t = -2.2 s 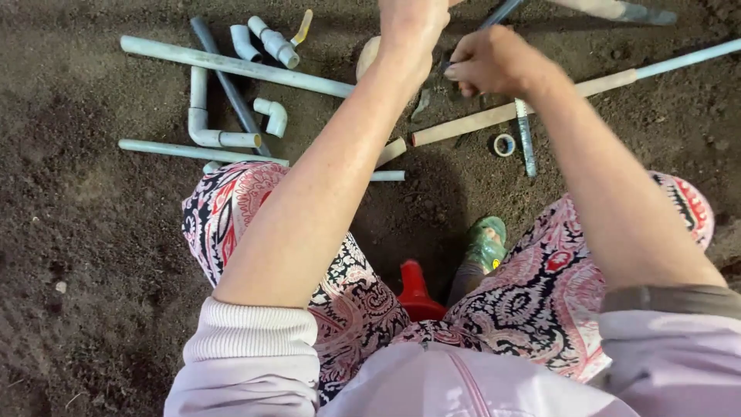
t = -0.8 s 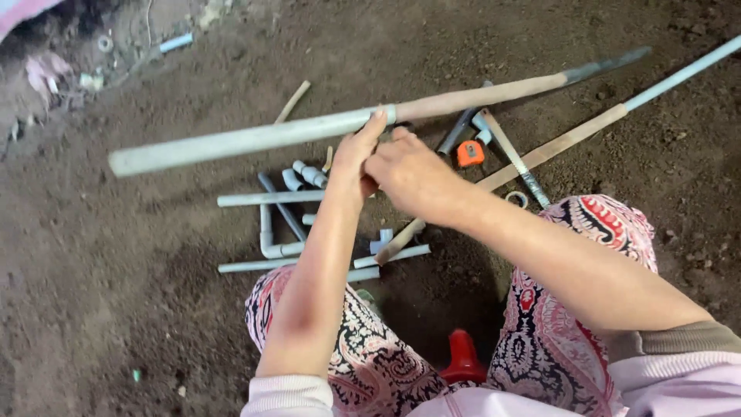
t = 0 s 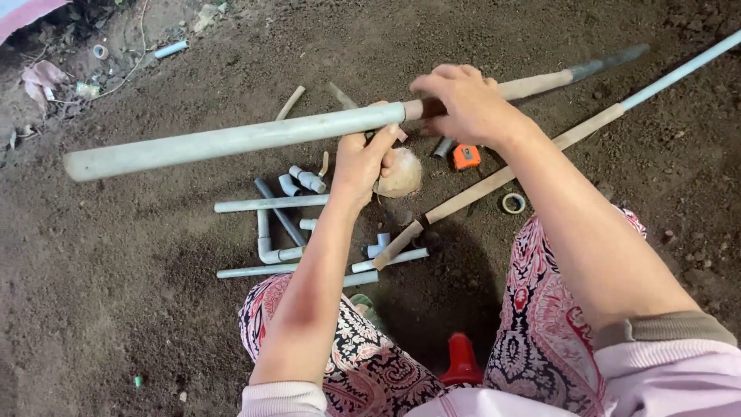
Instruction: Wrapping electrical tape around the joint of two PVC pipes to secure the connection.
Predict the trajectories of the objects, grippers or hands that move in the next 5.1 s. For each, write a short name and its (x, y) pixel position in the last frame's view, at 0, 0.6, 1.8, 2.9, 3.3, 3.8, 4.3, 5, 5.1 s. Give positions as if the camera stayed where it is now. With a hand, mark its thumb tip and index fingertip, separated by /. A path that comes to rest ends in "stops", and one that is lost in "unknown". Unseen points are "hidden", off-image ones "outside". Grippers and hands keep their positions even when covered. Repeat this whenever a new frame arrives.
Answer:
gray PVC pipe joined to a tan hose: (394, 112) (382, 123) (387, 123) (375, 119) (376, 141) (372, 154) (370, 162) stops
black tape strip: (431, 109) (415, 122) (398, 119) (389, 118) (387, 135) (379, 143) (379, 150) stops
left hand: (392, 128)/(389, 107) (376, 120)/(383, 109) (406, 137)/(399, 120) (397, 129)/(396, 154) (376, 122)/(379, 135) (382, 111)/(375, 123) (381, 116)/(369, 134) stops
right hand: (426, 127)/(412, 89) (409, 140)/(389, 123) (408, 144)/(392, 119) (405, 132)/(387, 106) (394, 150)/(382, 138) (402, 159)/(393, 155) (401, 163)/(398, 161) (389, 166)/(383, 150) (390, 164)/(381, 149)

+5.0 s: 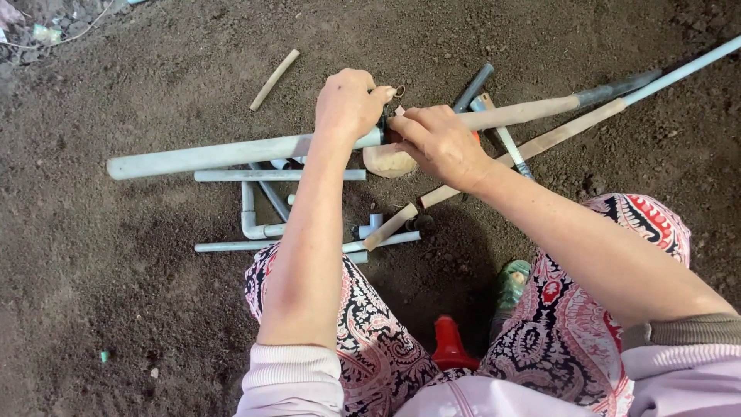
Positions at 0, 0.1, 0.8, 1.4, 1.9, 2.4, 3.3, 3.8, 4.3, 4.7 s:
gray PVC pipe joined to a tan hose: (373, 137) (373, 136) (402, 68) (407, 61) (412, 48) (411, 46) (386, 98) (373, 145) (363, 164) (365, 155)
black tape strip: (384, 125) (386, 123) (417, 68) (418, 68) (413, 66) (416, 59) (400, 90) (387, 135) (377, 152) (375, 150)
left hand: (389, 86)/(374, 109) (389, 86)/(377, 105) (398, 134)/(399, 136) (394, 95)/(402, 84) (399, 102)/(403, 93) (397, 96)/(394, 99) (411, 95)/(410, 115) (391, 77)/(380, 103) (382, 92)/(377, 113) (391, 86)/(368, 90)
right hand: (398, 141)/(394, 123) (399, 139)/(392, 122) (432, 89)/(415, 71) (434, 77)/(420, 53) (436, 67)/(423, 36) (434, 66)/(422, 36) (406, 106)/(396, 86) (404, 148)/(393, 138) (391, 165)/(390, 156) (394, 155)/(388, 145)

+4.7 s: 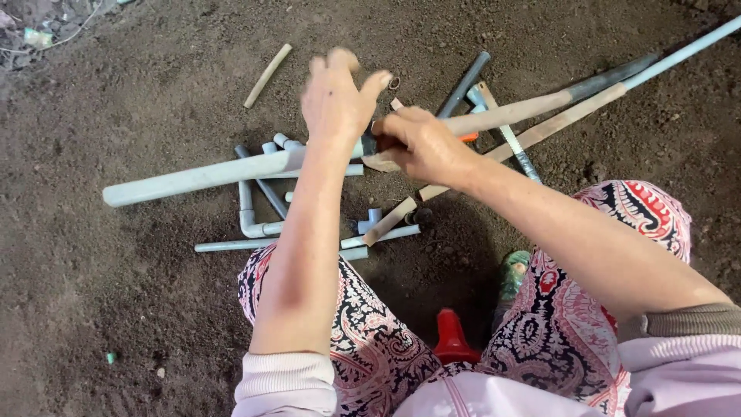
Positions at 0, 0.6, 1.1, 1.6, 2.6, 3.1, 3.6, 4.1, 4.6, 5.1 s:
gray PVC pipe joined to a tan hose: (358, 148) (387, 64) (387, 76) (389, 64) (383, 61) (384, 54) (371, 68) (372, 98) (365, 117) (363, 120)
black tape strip: (368, 144) (406, 67) (401, 80) (404, 71) (398, 65) (402, 60) (390, 68) (389, 99) (379, 111) (372, 118)
left hand: (382, 77)/(359, 82) (398, 95)/(373, 35) (387, 92)/(392, 83) (402, 99)/(400, 111) (398, 85)/(402, 91) (401, 88)/(405, 100) (402, 86)/(404, 100) (388, 68)/(391, 76) (378, 68)/(368, 85) (374, 73)/(363, 83)
right hand: (388, 147)/(382, 138) (421, 82)/(417, 59) (416, 92)/(408, 45) (416, 82)/(403, 51) (418, 82)/(399, 39) (420, 77)/(401, 40) (414, 84)/(393, 52) (404, 112)/(387, 87) (402, 128)/(384, 107) (395, 129)/(380, 99)

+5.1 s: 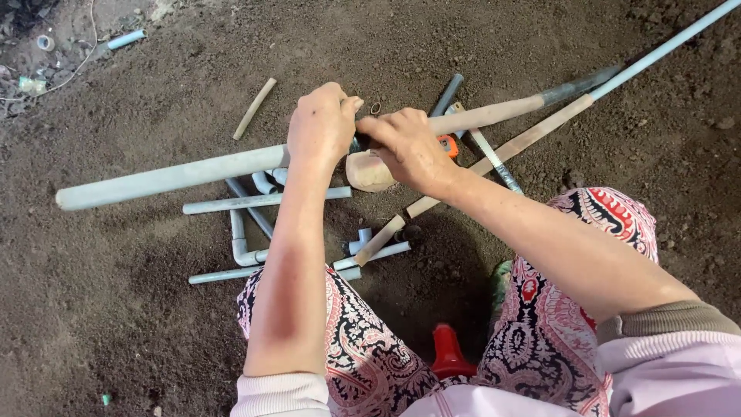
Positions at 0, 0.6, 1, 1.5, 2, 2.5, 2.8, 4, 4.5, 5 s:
gray PVC pipe joined to a tan hose: (347, 144) (353, 94) (350, 102) (355, 78) (346, 91) (342, 104) (343, 105) (349, 111) (339, 112) (339, 107)
black tape strip: (355, 141) (372, 94) (369, 101) (370, 86) (364, 93) (360, 101) (359, 102) (372, 104) (356, 114) (352, 109)
left hand: (355, 100)/(345, 110) (357, 129)/(347, 125) (360, 121)/(358, 115) (376, 119)/(379, 127) (371, 116)/(372, 117) (353, 98)/(333, 103) (361, 109)/(352, 107) (385, 138)/(388, 118) (335, 99)/(363, 98) (338, 96)/(360, 94)
right hand: (378, 151)/(362, 124) (386, 111)/(365, 88) (384, 116)/(361, 99) (384, 99)/(368, 75) (377, 106)/(361, 83) (376, 117)/(362, 93) (377, 123)/(373, 92) (387, 123)/(365, 92) (365, 132)/(362, 115) (369, 158)/(367, 155)

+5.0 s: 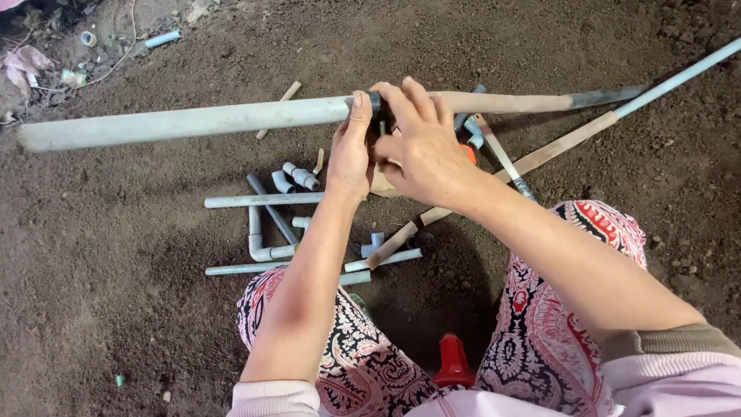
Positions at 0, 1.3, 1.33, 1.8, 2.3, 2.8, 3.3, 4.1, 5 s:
gray PVC pipe joined to a tan hose: (361, 107) (394, 102) (394, 101) (392, 104) (391, 107) (389, 109) (386, 100) (370, 144) (359, 162)
black tape strip: (374, 109) (410, 104) (410, 104) (387, 128) (411, 94) (386, 129) (395, 118) (385, 135) (370, 154)
left hand: (361, 96)/(383, 94) (391, 138)/(379, 157) (390, 140)/(381, 159) (383, 160)/(375, 157) (401, 117)/(399, 107) (399, 122)/(400, 104) (400, 128)/(403, 143) (376, 110)/(376, 127) (367, 121)/(361, 129)
right hand: (389, 159)/(386, 156) (430, 106)/(399, 80) (432, 106)/(399, 81) (418, 115)/(398, 84) (419, 117)/(396, 89) (420, 119)/(396, 88) (414, 111)/(393, 82) (396, 146)/(384, 137) (387, 157)/(374, 142)

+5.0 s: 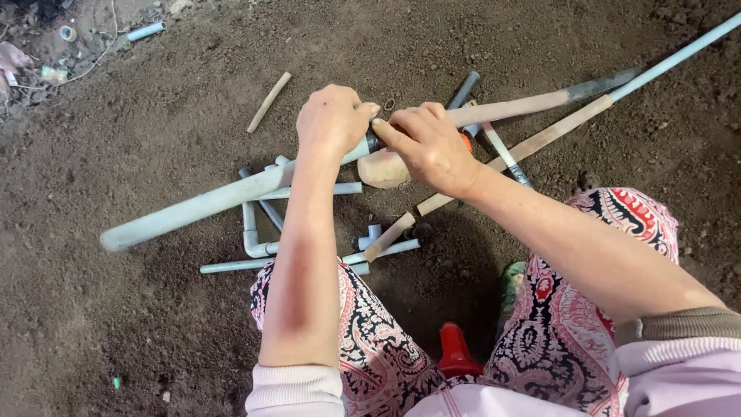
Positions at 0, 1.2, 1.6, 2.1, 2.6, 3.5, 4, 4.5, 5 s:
gray PVC pipe joined to a tan hose: (361, 147) (366, 86) (362, 72) (360, 72) (360, 130) (349, 160) (356, 134) (378, 91) (381, 66)
black tape strip: (372, 139) (377, 85) (374, 83) (378, 87) (371, 111) (362, 144) (371, 130) (395, 88) (397, 71)
left hand: (367, 105)/(361, 115) (370, 109)/(370, 112) (381, 114)/(386, 118) (399, 123)/(389, 150) (389, 102)/(389, 110) (357, 102)/(351, 120) (366, 73)/(355, 86) (392, 111)/(371, 69) (387, 112)/(392, 118)
right hand: (389, 141)/(375, 126) (399, 96)/(380, 88) (392, 84)/(375, 72) (390, 84)/(378, 61) (379, 134)/(373, 130) (378, 158)/(370, 138) (394, 130)/(365, 118) (406, 102)/(389, 85) (405, 83)/(394, 63)

